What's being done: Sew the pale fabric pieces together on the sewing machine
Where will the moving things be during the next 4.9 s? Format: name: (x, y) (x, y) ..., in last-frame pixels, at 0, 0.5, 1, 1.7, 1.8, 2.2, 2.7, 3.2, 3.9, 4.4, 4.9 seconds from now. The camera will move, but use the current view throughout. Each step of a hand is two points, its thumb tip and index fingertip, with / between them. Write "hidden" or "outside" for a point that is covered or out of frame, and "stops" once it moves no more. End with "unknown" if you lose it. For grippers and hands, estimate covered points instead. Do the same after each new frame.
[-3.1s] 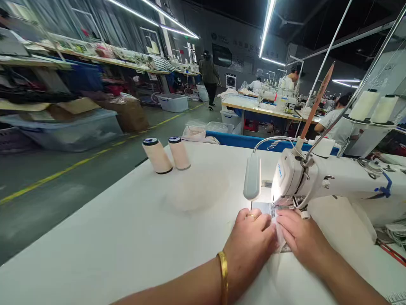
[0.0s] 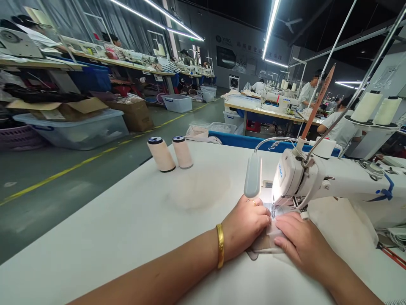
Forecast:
sheer pale fabric piece: (274, 229) (273, 226) (272, 225) (273, 219) (274, 220) (271, 218) (268, 215) (270, 210) (274, 215) hidden (99, 231)
left hand: (269, 221)/(269, 228) (266, 222)/(267, 217) (267, 247)/(261, 245) (267, 236)/(266, 241) (268, 235)/(266, 246) (267, 234)/(264, 246) (266, 234)/(270, 241) (262, 231)/(269, 236) (261, 216)/(260, 225) (203, 280)/(211, 264) (162, 175)/(160, 187)
right hand: (278, 235)/(275, 236) (280, 234)/(274, 230) (283, 239)/(270, 228) (285, 235)/(275, 238) (286, 236)/(277, 241) (287, 238)/(275, 237) (291, 230)/(274, 227) (289, 228)/(273, 223) (286, 232)/(270, 230) (213, 282)/(235, 272) (208, 187)/(221, 193)

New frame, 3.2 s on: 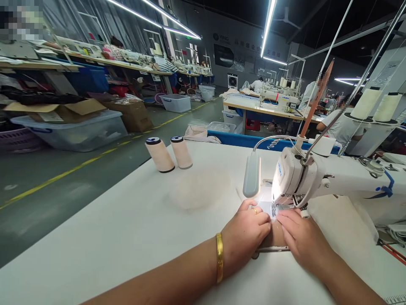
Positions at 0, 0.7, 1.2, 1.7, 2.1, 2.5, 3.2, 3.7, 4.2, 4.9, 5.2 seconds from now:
sheer pale fabric piece: (270, 209) (275, 212) outside (153, 218) (184, 193) (190, 192) (198, 191) stops
sheer pale fabric piece: hidden hidden hidden hidden hidden hidden hidden (322, 219) (315, 239) (289, 254) (278, 266)
left hand: (262, 230)/(269, 235) (262, 215)/(261, 223) (203, 280)/(211, 264) (160, 176)/(158, 188) (166, 175)/(166, 178) (183, 172)/(181, 173) (204, 204)/(210, 179) unknown
right hand: (289, 226)/(274, 221) (286, 230)/(271, 229) (213, 282)/(235, 271) (207, 187)/(221, 193) (214, 165)/(219, 165) (217, 165)/(222, 161) (215, 168)/(220, 162) (288, 233)/(285, 232) (310, 282)/(296, 273) (311, 244)/(299, 224) (286, 271)/(277, 239)

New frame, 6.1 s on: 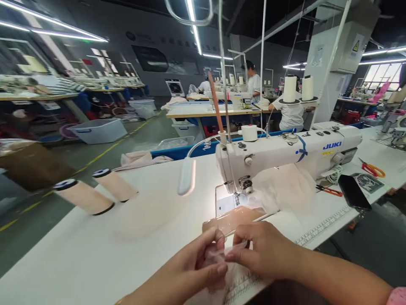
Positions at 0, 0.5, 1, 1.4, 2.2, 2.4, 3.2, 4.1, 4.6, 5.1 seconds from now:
sheer pale fabric piece: (223, 267) (234, 251) (231, 242) (237, 240) (236, 240) (235, 240) (241, 240) (243, 230) (243, 224) (240, 224)
left hand: (228, 270)/(222, 262) (242, 234)/(226, 242) (228, 224)/(219, 237) (233, 221)/(227, 235) (233, 221)/(226, 226) (233, 221)/(225, 225) (232, 219)/(233, 225) (232, 220)/(238, 218) (236, 241)/(236, 228) (230, 231)/(231, 229)
right hand: (224, 265)/(235, 259) (238, 237)/(250, 231) (231, 224)/(236, 223) (231, 219)/(237, 221) (236, 218)/(240, 223) (235, 219)/(239, 224) (244, 212)/(244, 217) (248, 206)/(241, 208) (252, 214)/(241, 212) (247, 222)/(243, 227)

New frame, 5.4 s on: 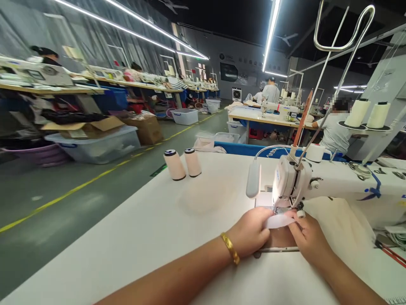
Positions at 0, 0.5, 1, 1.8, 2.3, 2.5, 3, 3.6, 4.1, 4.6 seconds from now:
sheer pale fabric piece: (279, 221) (277, 228) (276, 241) (278, 217) (278, 218) (277, 219) (277, 237) (276, 232) (275, 227) (274, 221)
left hand: (263, 234)/(271, 231) (277, 232)/(274, 241) (266, 240)/(276, 250) unknown
right hand: (291, 219)/(283, 223) (287, 231)/(283, 240) (288, 250)/(281, 252) (287, 217)/(281, 222) (288, 218)/(283, 221) (287, 219)/(284, 225) (284, 240)/(283, 248) (287, 240)/(285, 246) (287, 238)/(279, 244) (287, 231)/(277, 233)

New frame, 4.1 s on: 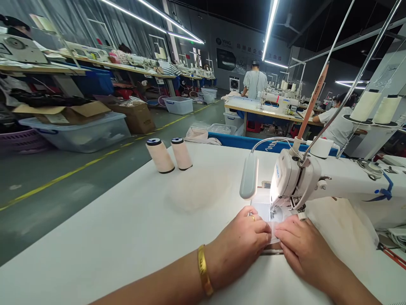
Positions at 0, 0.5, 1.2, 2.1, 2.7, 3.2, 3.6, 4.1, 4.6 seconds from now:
sheer pale fabric piece: (272, 227) (271, 220) (271, 214) (273, 238) (275, 233) (273, 230) (273, 225) (271, 219) (272, 212)
left hand: (269, 236)/(270, 249) (266, 227)/(271, 236) (267, 216)/(266, 228) (264, 232)/(261, 242) (269, 234)/(269, 238) (263, 243)/(268, 260) (265, 235)/(269, 248) (262, 236)/(268, 247) (267, 218)/(267, 228)
right hand: (285, 239)/(276, 245) (284, 231)/(273, 233) (283, 225)/(273, 220) (290, 238)/(284, 246) (291, 232)/(277, 231) (287, 246)/(274, 250) (291, 240)/(280, 244) (289, 241)/(274, 242) (292, 231)/(273, 224)

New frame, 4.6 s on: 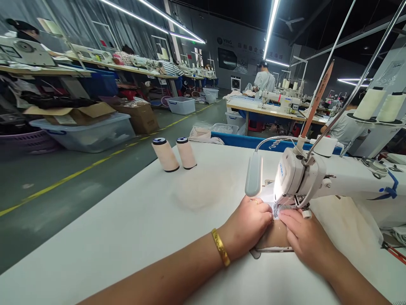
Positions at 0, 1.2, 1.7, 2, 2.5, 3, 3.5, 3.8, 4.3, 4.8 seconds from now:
sheer pale fabric piece: (275, 210) (250, 244) (256, 238) (254, 246) (264, 239) (267, 245) (268, 247) stops
left hand: (270, 216)/(271, 226) (241, 229)/(239, 233) (255, 222)/(255, 217) (259, 225)/(263, 210) (272, 232)/(266, 225) (276, 232)/(267, 244) (273, 235)/(268, 235) (275, 237)/(272, 237) (274, 237)/(268, 234) (276, 236)/(269, 234)
right hand: (295, 229)/(277, 221) (265, 264)/(247, 265) (270, 255)/(270, 261) (271, 248)/(272, 255) (275, 237)/(279, 237) (276, 230)/(275, 232) (278, 231)/(278, 237) (279, 234)/(280, 242) (278, 235)/(278, 241) (273, 232)/(275, 236)

